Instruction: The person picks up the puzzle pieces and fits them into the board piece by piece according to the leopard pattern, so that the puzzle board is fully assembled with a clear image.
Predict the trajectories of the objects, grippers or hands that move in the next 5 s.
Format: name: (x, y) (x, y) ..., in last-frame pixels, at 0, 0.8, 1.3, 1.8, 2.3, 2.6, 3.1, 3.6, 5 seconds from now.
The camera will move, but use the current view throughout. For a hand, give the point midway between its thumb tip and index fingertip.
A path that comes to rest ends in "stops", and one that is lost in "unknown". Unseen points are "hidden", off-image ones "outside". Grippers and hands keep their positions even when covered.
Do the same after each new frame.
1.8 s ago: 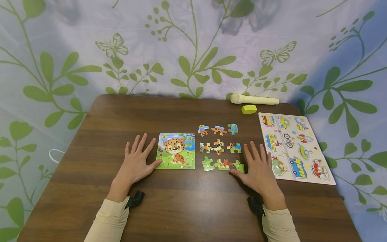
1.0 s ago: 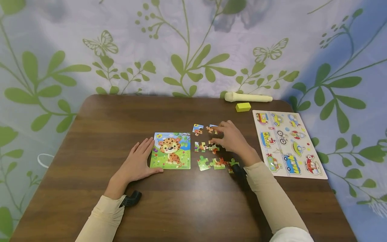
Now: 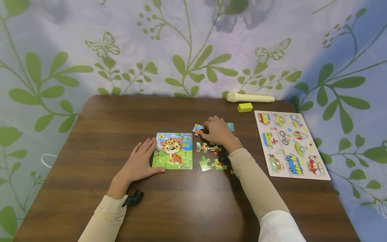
blue sky corner puzzle piece with leopard ear: (198, 129) (163, 139) stops
leopard forehead puzzle piece: (215, 130) (215, 130) (215, 130) (215, 130) (215, 130) (215, 130) (214, 130) (206, 131) (172, 139)
right hand: (203, 132) (169, 141) (167, 142) (172, 136) (221, 131) (222, 132) (221, 133) (213, 134) (181, 142)

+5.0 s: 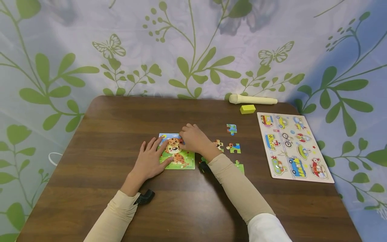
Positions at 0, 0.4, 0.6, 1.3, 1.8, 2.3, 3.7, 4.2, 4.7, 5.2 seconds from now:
blue-green corner puzzle piece: (232, 129) (232, 129) (232, 129) (232, 129) (232, 129) (196, 137) (188, 138) stops
right hand: (184, 143) (182, 142) (192, 136) (237, 127) (237, 129) (203, 138) (192, 140) (212, 148) (209, 150) (209, 151)

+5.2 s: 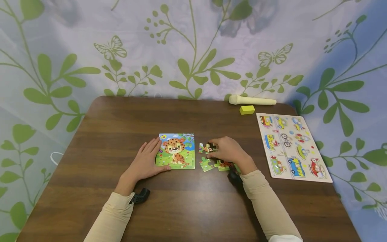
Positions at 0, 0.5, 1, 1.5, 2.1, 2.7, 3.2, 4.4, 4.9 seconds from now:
leopard cheek and grass puzzle piece: (204, 148) (205, 148) (204, 148) (202, 148) (201, 148) (199, 146) (166, 148) stops
right hand: (210, 151) (210, 151) (213, 151) (213, 151) (205, 150) (201, 149) (174, 153) (170, 150) (194, 144)

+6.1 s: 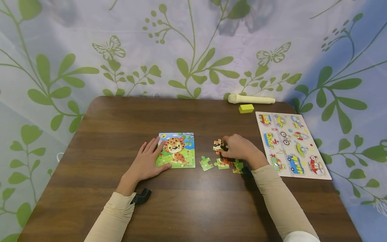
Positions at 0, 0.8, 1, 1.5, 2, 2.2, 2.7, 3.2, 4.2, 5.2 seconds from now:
leopard face puzzle piece: (218, 146) (191, 144) (179, 146) (175, 148) stops
blue pond edge puzzle piece: (234, 146) (234, 146) (234, 146) (234, 146) (234, 146) (234, 146) (234, 146) (234, 147) (232, 145) (187, 147)
right hand: (225, 149) (198, 147) (187, 150) (184, 151) (182, 151) (182, 151) (233, 142) (240, 150) (240, 149) (196, 153)

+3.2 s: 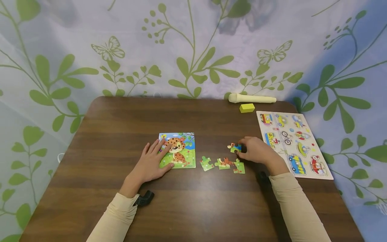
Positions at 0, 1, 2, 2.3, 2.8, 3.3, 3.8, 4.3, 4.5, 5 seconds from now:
blue pond edge puzzle piece: (235, 147) (233, 146) (188, 148) (187, 150) stops
green grass corner puzzle piece: (207, 164) (207, 164) (207, 164) (207, 164) (207, 164) (207, 164) (207, 166) (207, 167) (207, 167) (190, 163)
right hand: (241, 150) (241, 149) (196, 154) (197, 154) (196, 154) (196, 156) (213, 166) (213, 166) (213, 166) (197, 162)

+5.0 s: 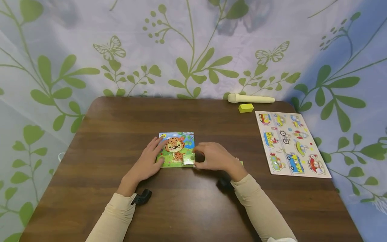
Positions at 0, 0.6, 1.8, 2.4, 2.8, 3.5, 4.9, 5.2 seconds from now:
green grass corner puzzle piece: (189, 159) (166, 158) (164, 160) stops
leopard body puzzle piece: (223, 162) (223, 162) (223, 162) (223, 162) (223, 162) (223, 162) (221, 162) (203, 160)
left hand: (169, 150) (165, 159) stops
right hand: (196, 160) (173, 160) (170, 161) (170, 160) (171, 161) (172, 160) (228, 164) (211, 162)

